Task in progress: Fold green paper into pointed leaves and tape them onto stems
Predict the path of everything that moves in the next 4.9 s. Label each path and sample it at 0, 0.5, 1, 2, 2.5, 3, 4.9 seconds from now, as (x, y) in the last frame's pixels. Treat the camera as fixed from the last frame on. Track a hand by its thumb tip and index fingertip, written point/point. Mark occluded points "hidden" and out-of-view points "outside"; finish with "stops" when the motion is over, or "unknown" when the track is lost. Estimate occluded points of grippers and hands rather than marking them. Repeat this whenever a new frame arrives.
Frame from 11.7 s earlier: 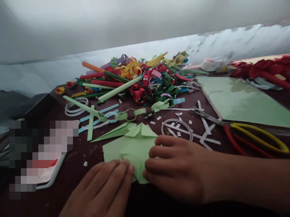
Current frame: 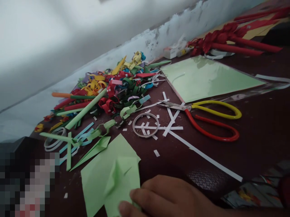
partly folded light green paper: (121, 174) (128, 177) (126, 169) (133, 169) (131, 169) stops

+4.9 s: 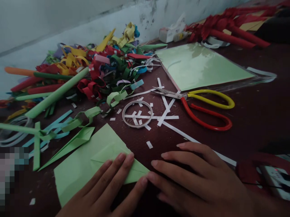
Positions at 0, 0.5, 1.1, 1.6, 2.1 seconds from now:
partly folded light green paper: (117, 164) (116, 164) (109, 169) (113, 166) (111, 164)
right hand: (155, 185)/(147, 176) (163, 195)/(155, 180) (123, 181)/(125, 180) (124, 169)/(134, 177) (128, 161)/(133, 175)

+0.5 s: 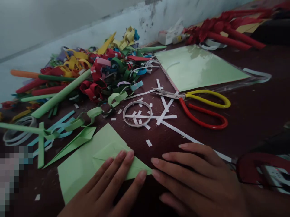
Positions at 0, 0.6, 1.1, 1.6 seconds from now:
partly folded light green paper: (118, 162) (111, 166) (114, 163) (113, 161)
left hand: (114, 190)/(145, 175) (84, 190)/(105, 179) (106, 163)/(102, 177) (106, 160)/(104, 174)
right hand: (161, 190)/(154, 176) (124, 177)/(126, 176) (125, 166)/(134, 174) (129, 158)/(134, 171)

